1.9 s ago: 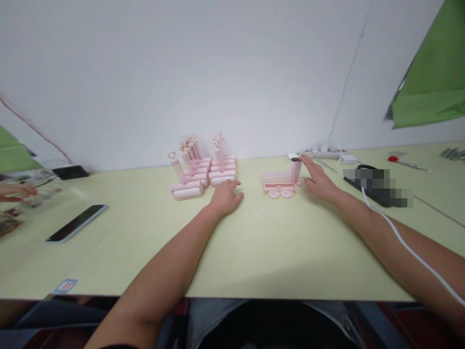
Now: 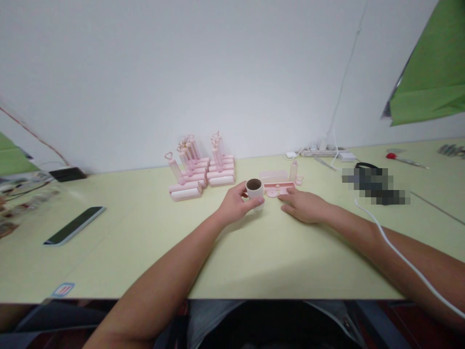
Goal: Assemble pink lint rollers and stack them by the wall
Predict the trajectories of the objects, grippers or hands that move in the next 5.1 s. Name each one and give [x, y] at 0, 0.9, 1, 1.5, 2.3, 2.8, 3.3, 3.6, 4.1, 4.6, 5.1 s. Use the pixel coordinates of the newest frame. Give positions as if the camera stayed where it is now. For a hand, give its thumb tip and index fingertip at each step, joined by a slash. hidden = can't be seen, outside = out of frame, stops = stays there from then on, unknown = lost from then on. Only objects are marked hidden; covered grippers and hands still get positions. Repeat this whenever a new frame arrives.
white adhesive paper roll: [254, 192] [258, 197] [260, 198] [259, 200] [259, 198] [261, 198] [259, 205] [256, 199] [253, 199] [253, 206] [255, 196]
round pink roller end cap: hidden [274, 188] [270, 186] [266, 190] [268, 190] [269, 191] [266, 192] [259, 185] [244, 193] hidden hidden
left hand: [264, 200]/[260, 191] [268, 205]/[265, 195] [270, 207]/[266, 198] [271, 209]/[265, 201] [270, 207]/[263, 199] [271, 209]/[266, 198] [271, 210]/[263, 204] [266, 202]/[257, 197] [257, 206]/[249, 193] [256, 217]/[254, 200] [261, 207]/[260, 192]
right hand: [283, 206]/[279, 198] [284, 197]/[270, 185] [282, 202]/[267, 188] [279, 212]/[264, 196] [285, 206]/[284, 173] [281, 207]/[280, 177] [279, 211]/[272, 184] [283, 200]/[272, 189] [280, 205]/[273, 199] [279, 205]/[275, 208] [278, 196]/[275, 195]

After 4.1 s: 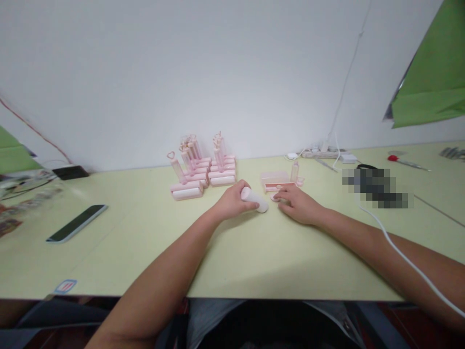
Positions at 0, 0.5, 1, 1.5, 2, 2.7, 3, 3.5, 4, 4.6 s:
white adhesive paper roll: [254, 200] [254, 206] [257, 196] [262, 202] [263, 198] [264, 200] [264, 199] [263, 198] [259, 194] [251, 190]
round pink roller end cap: [275, 197] [274, 194] [274, 192] [273, 195] [272, 189] [275, 192] [275, 194] [273, 192] [267, 185] [254, 178]
left hand: [258, 206]/[250, 193] [257, 218]/[255, 200] [262, 207]/[261, 192] [269, 215]/[268, 198] [271, 208]/[267, 194] [272, 212]/[269, 196] [271, 212]/[268, 195] [270, 210]/[267, 195] [266, 202]/[260, 182] [258, 192]/[250, 173]
right hand: [281, 205]/[274, 199] [280, 206]/[276, 208] [279, 196]/[276, 195] [278, 202]/[273, 197] [279, 204]/[277, 188] [280, 208]/[276, 186] [283, 203]/[281, 182] [283, 207]/[282, 184] [293, 189]/[289, 177] [298, 194]/[296, 193]

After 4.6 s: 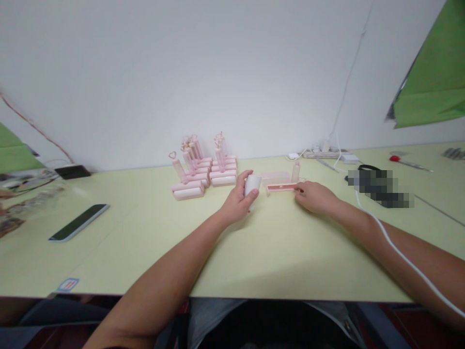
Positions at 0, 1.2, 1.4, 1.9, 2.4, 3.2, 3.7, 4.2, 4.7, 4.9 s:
white adhesive paper roll: [251, 190] [250, 196] [252, 197] [262, 210] [261, 212] [262, 210] [265, 209] [263, 209] stops
pink lint roller frame: [282, 188] [273, 215] [270, 225] [272, 228] [270, 228] [266, 226] [276, 224] [278, 221] [273, 216] [272, 216]
left hand: [258, 192]/[251, 172] [255, 186]/[253, 182] [258, 187]/[254, 182] [273, 203]/[270, 193] [271, 209]/[273, 195] [265, 221]/[277, 199] [281, 219]/[278, 212] [280, 222]/[277, 213] [276, 222]/[271, 210] [274, 221]/[269, 210]
right hand: [299, 194]/[296, 193] [285, 200]/[282, 202] [279, 206]/[278, 209] [277, 204]/[282, 212] [276, 209]/[281, 213] [274, 205]/[271, 218] [276, 209]/[279, 218] [274, 212]/[281, 217] [272, 216]/[277, 211] [272, 219]/[276, 210]

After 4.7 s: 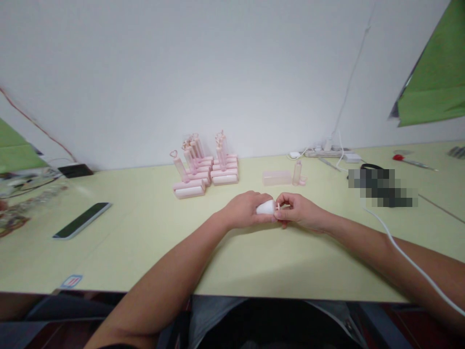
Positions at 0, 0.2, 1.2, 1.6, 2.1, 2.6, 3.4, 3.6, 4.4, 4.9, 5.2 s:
white adhesive paper roll: [263, 208] [262, 207] [252, 200] [251, 203] [255, 205] [260, 211] [260, 211] [260, 211] [260, 212] hidden hidden
pink lint roller frame: [275, 215] [274, 215] [261, 204] [260, 207] [260, 215] [263, 223] stops
clear pink handle tube: [297, 173] [297, 173] [297, 173] [297, 173] [297, 173] [291, 171] [292, 172] [292, 172] [294, 174] [266, 185] hidden
pink heart-loop handle cap: [303, 182] [303, 182] [303, 182] [303, 182] [303, 182] [304, 182] [305, 181] hidden hidden hidden [294, 204]
left hand: [278, 221]/[272, 209] [276, 220]/[271, 209] [263, 193]/[258, 185] [262, 193]/[257, 187] [259, 210]/[261, 186] [263, 214]/[264, 199] [264, 215]/[266, 203] [264, 215]/[266, 203] [265, 216]/[266, 203] [271, 202]/[273, 184] [277, 209]/[280, 197]
right hand: [274, 215]/[279, 210] [274, 219]/[278, 209] [278, 203]/[276, 199] [294, 185]/[291, 177] [302, 184]/[298, 180] [299, 188]/[296, 177] [303, 186]/[299, 178] [302, 186]/[298, 178] [303, 179]/[301, 179] [284, 185]/[282, 183] [287, 188]/[283, 192]

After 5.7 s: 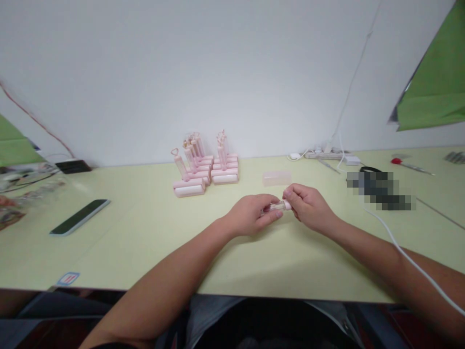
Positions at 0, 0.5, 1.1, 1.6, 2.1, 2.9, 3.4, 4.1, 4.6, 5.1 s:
white adhesive paper roll: hidden hidden hidden hidden hidden hidden [257, 208] [254, 196] [255, 197] [259, 196]
pink lint roller frame: [263, 223] [263, 223] [263, 223] [263, 223] [263, 223] [263, 223] [258, 223] [262, 202] [263, 203] [266, 206]
left hand: [282, 215]/[279, 210] [283, 219]/[273, 214] [283, 225]/[276, 214] [279, 206]/[274, 195] [278, 208]/[275, 197] [275, 202]/[269, 198] [266, 217]/[257, 210] [263, 195]/[260, 192] [267, 200]/[262, 190] [270, 204]/[264, 193]
right hand: [285, 192]/[288, 205] [284, 197]/[285, 207] [285, 201]/[281, 208] [293, 184]/[288, 186] [277, 210]/[273, 205] [279, 210]/[285, 204] [277, 211]/[277, 203] [275, 217]/[272, 214] [273, 218]/[275, 221] [273, 218]/[271, 219]

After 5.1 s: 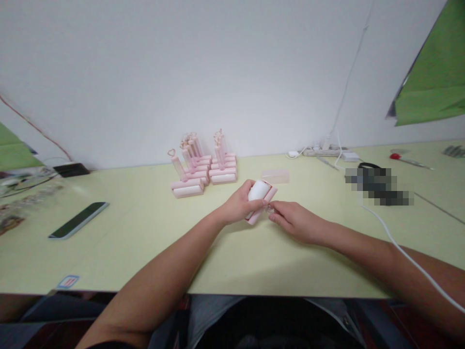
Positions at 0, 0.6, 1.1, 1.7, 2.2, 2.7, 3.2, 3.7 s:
white adhesive paper roll: [256, 195] [258, 198] [259, 204] [258, 195] [260, 194] [260, 195] [263, 194] [266, 192]
pink lint roller frame: [263, 206] [267, 203] [266, 208] [266, 202] [268, 200] [268, 202] [269, 199] [271, 196]
clear pink handle tube: [271, 208] [275, 209] [275, 212] [286, 219] [288, 222] [287, 224] [288, 225] [287, 216]
pink heart-loop handle cap: hidden [312, 234] [316, 236] [308, 238] [309, 239] [307, 241] [306, 241] [307, 233]
translucent pink roller cover: [275, 176] [275, 176] [276, 177] [251, 183] [253, 183] [255, 186] [260, 188] [264, 190]
left hand: [267, 203]/[261, 192] [270, 177]/[267, 182] [273, 170]/[272, 166] [246, 188]/[248, 186] [247, 190]/[249, 188] [250, 192]/[251, 193] [254, 195]/[255, 194] [263, 217]/[268, 192]
right hand: [271, 217]/[270, 218] [274, 211]/[280, 218] [273, 215]/[281, 221] [271, 210]/[277, 216] [272, 209]/[278, 215] [272, 210]/[278, 216] [271, 208]/[277, 215] [273, 200]/[272, 208]

